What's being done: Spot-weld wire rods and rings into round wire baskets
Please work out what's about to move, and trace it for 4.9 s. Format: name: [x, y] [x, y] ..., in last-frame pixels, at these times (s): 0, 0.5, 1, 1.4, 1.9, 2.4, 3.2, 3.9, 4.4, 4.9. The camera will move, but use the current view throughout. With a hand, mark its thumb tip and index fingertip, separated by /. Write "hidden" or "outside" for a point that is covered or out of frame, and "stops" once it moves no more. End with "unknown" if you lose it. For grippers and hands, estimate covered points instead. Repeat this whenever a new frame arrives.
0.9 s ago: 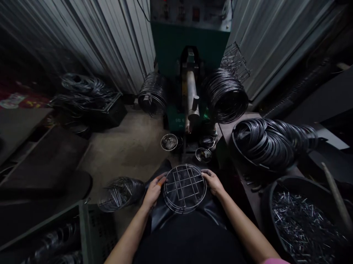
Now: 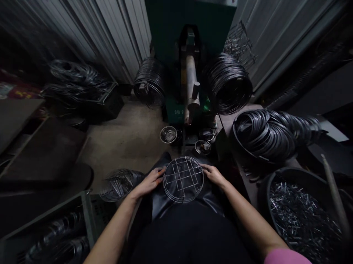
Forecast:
left hand: [164, 179]/[168, 169] [171, 198]/[166, 168] [166, 198]/[167, 170] [166, 172]/[165, 165] [167, 171]/[168, 166] [164, 185]/[167, 170] [170, 182]/[168, 162] stops
right hand: [201, 169]/[197, 165] [200, 187]/[197, 165] [199, 188]/[198, 167] [200, 178]/[200, 168] [201, 177]/[198, 167] [200, 183]/[198, 168] [198, 184]/[199, 169] [206, 159]/[202, 158] [200, 163]/[199, 167] [201, 177]/[198, 174]

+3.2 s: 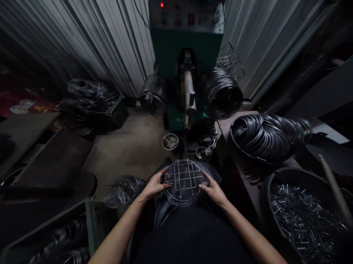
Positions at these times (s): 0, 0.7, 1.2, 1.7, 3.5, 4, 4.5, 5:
thin wire ring: [184, 183] [184, 183] [184, 183] [184, 183] [166, 157] [184, 167] [184, 179] [184, 178]
left hand: [172, 183]/[169, 165] [171, 180]/[172, 167] [171, 180]/[168, 167] [170, 181]/[170, 171] [149, 149]/[154, 145] [170, 165]/[169, 158] [170, 173]/[170, 167] [173, 180]/[170, 167]
right hand: [198, 184]/[199, 170] [205, 160]/[202, 160] [199, 163]/[199, 168] [201, 176]/[198, 174] unknown

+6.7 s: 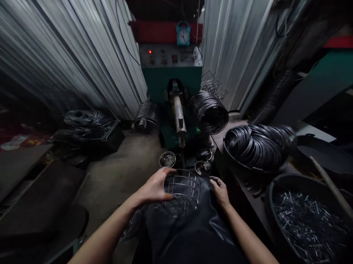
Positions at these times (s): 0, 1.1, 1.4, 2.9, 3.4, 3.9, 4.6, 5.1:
round wire basket: [179, 192] [182, 175] [184, 171] [180, 154] [179, 150] [179, 150] [181, 165] [186, 169]
left hand: [172, 194]/[177, 172] [182, 179]/[181, 164] [182, 176]/[180, 161] [181, 155]/[177, 145] [180, 149]/[177, 140] [174, 158]/[165, 143] [176, 174]/[170, 159] [185, 175]/[181, 160]

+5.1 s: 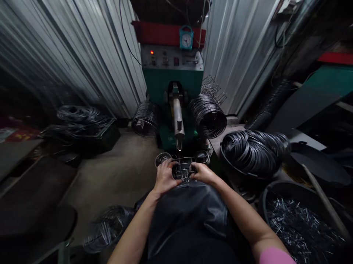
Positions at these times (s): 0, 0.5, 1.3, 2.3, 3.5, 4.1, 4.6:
round wire basket: [182, 172] [182, 176] [178, 167] [178, 157] hidden [177, 154] hidden
left hand: [180, 178]/[178, 163] [180, 181]/[177, 165] [175, 171]/[173, 158] [175, 159]/[172, 147] unknown
right hand: [191, 176]/[189, 172] [189, 178]/[182, 177] [184, 171]/[179, 169] [185, 162]/[186, 155] [202, 182]/[202, 182] [201, 187]/[200, 188] [204, 193]/[203, 193]

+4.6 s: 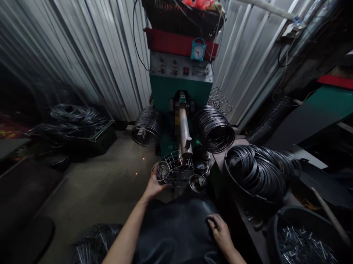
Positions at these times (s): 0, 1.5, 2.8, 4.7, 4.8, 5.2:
round wire basket: hidden [180, 186] [180, 184] hidden [177, 168] [176, 181]
right hand: [208, 218]/[205, 218] [186, 194]/[179, 191] [185, 191]/[178, 187] [213, 198]/[212, 195] [209, 206]/[208, 203] [200, 209]/[199, 200]

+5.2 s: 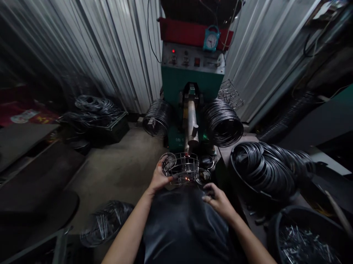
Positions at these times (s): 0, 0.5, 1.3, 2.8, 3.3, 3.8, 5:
round wire basket: [181, 170] [188, 180] [188, 176] [186, 161] [187, 159] [185, 158] [187, 180]
left hand: [176, 174]/[168, 156] [184, 187]/[186, 170] [181, 180]/[183, 164] [184, 159]/[182, 147] [184, 157]/[182, 145] [179, 162]/[178, 143] [182, 185]/[184, 168]
right hand: [203, 196]/[203, 189] [193, 183]/[191, 182] [191, 183]/[186, 180] [203, 185]/[203, 186] [209, 190]/[208, 188] [213, 196]/[211, 193] [192, 183]/[186, 180]

